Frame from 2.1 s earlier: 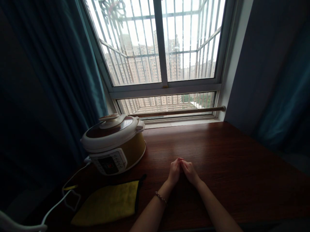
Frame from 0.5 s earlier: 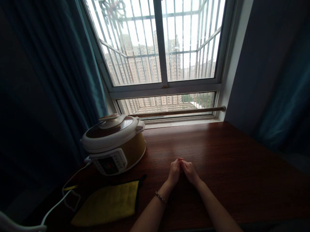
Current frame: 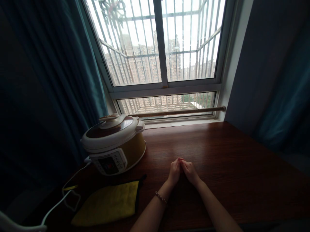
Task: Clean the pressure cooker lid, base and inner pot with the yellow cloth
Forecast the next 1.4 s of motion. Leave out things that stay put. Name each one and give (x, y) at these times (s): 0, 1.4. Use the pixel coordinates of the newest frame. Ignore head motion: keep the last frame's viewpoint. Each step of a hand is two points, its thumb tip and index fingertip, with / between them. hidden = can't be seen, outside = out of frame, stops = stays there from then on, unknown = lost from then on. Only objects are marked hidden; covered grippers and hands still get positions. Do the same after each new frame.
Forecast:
left hand: (180, 158)/(186, 163) (126, 196)/(122, 192)

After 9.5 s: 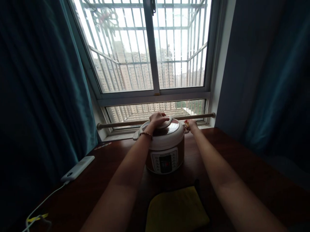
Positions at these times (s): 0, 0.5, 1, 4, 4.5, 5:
white-rimmed pressure cooker lid: (162, 131) (161, 127) (161, 126) (99, 225) (101, 209) (102, 199)
left hand: (169, 119)/(166, 118) (165, 115)/(163, 113) (160, 112)/(158, 110) unknown

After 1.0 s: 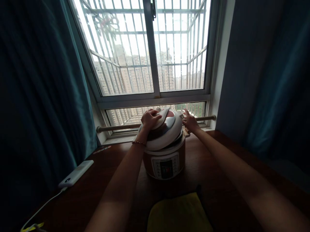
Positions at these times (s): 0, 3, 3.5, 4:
white-rimmed pressure cooker lid: (161, 130) outside (100, 219) (101, 207)
right hand: (182, 120)/(183, 111) (144, 215)/(140, 207) unknown

